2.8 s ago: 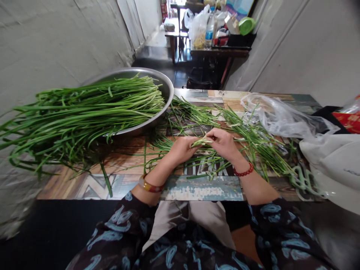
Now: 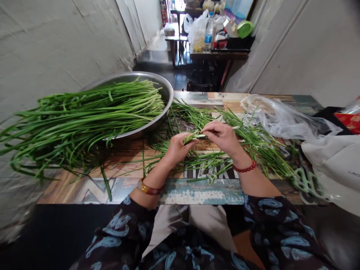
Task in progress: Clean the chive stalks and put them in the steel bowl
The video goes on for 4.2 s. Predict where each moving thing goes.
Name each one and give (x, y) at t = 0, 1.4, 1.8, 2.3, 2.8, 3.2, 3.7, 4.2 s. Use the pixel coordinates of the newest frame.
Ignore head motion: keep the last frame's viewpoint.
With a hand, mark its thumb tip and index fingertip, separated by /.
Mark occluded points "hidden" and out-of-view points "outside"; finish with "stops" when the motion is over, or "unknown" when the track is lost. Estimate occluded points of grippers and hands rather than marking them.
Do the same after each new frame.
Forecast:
small bunch of green chives: (191, 137) (168, 125) (183, 134) (187, 135) (187, 135) (189, 135) stops
left hand: (197, 140)/(194, 143) (174, 122)/(175, 123) (193, 135)/(191, 137) (197, 139)/(194, 141) (195, 139)/(190, 144) (195, 140)/(192, 144) (193, 139)/(189, 144) (197, 140)/(194, 143)
right hand: (204, 131)/(202, 133) (212, 129)/(209, 129) (208, 129)/(206, 134) (200, 135)/(201, 135) (211, 131)/(212, 135) (201, 134)/(202, 136) (211, 125)/(210, 130) (201, 135)/(200, 138)

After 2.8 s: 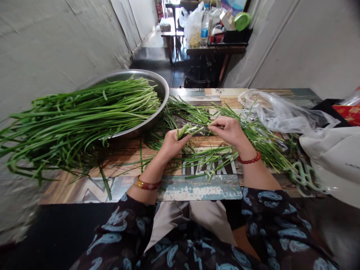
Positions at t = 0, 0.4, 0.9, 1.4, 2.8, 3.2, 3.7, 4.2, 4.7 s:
left hand: (192, 136)/(187, 142) (192, 137)/(189, 141) (190, 137)/(187, 142) (194, 138)/(191, 141) (185, 130)/(180, 137) stops
right hand: (208, 128)/(209, 132) (198, 131)/(199, 133) (207, 121)/(207, 127) (198, 132)/(197, 135) (210, 126)/(206, 127) (208, 134)/(208, 135) (219, 121)/(215, 121) (218, 121)/(217, 123) (216, 118)/(216, 121)

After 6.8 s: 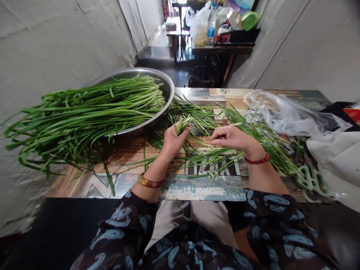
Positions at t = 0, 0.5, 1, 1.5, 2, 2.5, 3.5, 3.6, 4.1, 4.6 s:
small bunch of green chives: (180, 127) (181, 126) (183, 128) (186, 130) (188, 130) (190, 132) (187, 132) (188, 132) (191, 134) (181, 124)
left hand: (189, 129)/(190, 127) (190, 128)/(191, 128) (193, 130)/(193, 131) (195, 132)/(194, 134) (196, 134)/(195, 136) (197, 136)/(191, 142) (195, 135)/(190, 140) (195, 135)/(192, 139) (196, 135)/(188, 142) (188, 126)/(186, 129)
right hand: (211, 142)/(212, 144) (210, 137)/(209, 140) (207, 140)/(207, 141) (212, 132)/(210, 133) (206, 142)/(205, 144) (209, 125)/(209, 132) (215, 118)/(214, 126) (208, 124)/(208, 127) (215, 117)/(214, 123) (219, 126)/(217, 129)

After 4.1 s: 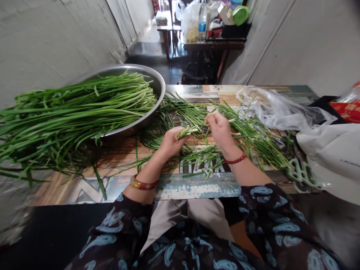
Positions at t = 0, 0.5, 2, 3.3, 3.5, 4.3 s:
small bunch of green chives: (184, 133) (174, 123) (184, 131) (159, 120) (166, 123) (167, 123)
left hand: (190, 134)/(181, 141) (181, 125)/(179, 128) (191, 136)/(187, 139) (172, 118)/(171, 123) (181, 123)/(175, 128) (181, 123)/(175, 129)
right hand: (208, 115)/(207, 121) (212, 124)/(211, 126) (197, 126)/(200, 134) (215, 126)/(214, 127) (214, 130)/(213, 130) (214, 113)/(215, 121)

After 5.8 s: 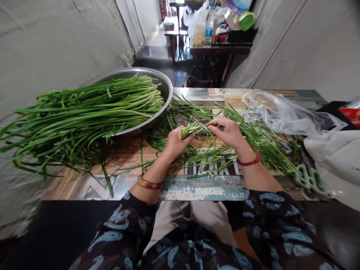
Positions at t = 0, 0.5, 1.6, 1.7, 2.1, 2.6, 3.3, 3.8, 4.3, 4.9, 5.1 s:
small bunch of green chives: (187, 132) (193, 136) (191, 131) (188, 131) (185, 129) (182, 126) (184, 127) (182, 127) (191, 133) (185, 128) (185, 127)
left hand: (193, 135)/(190, 140) (191, 136)/(191, 140) (194, 135)/(190, 141) (194, 134)/(190, 140) (191, 131)/(188, 137) (190, 130)/(188, 132) (191, 131)/(188, 134) (188, 127)/(188, 133) (195, 135)/(189, 142) (190, 130)/(187, 135) (190, 130)/(189, 134)
right hand: (208, 128)/(207, 129) (198, 132)/(200, 133) (198, 133)/(199, 133) (198, 131)/(200, 133) (215, 117)/(211, 127) (206, 132)/(205, 128) (218, 125)/(218, 125) (209, 123)/(210, 127) (210, 121)/(210, 130) (216, 115)/(215, 115) (216, 113)/(215, 115)

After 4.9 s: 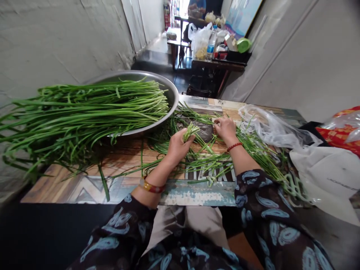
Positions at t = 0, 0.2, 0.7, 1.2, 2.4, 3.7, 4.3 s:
small bunch of green chives: (190, 133) (189, 132) (187, 132) (197, 140) (181, 130) (186, 131) (194, 137)
left hand: (194, 136)/(190, 140) (193, 136)/(192, 139) (194, 134)/(192, 139) (200, 144)/(194, 149) (190, 131)/(188, 133) (192, 133)/(190, 137) (196, 140)/(195, 144)
right hand: (216, 123)/(215, 123) (216, 122)/(215, 123) (214, 133)/(209, 134) (207, 134)/(203, 134) (213, 133)/(211, 132) (217, 124)/(214, 126) (204, 143)/(199, 142)

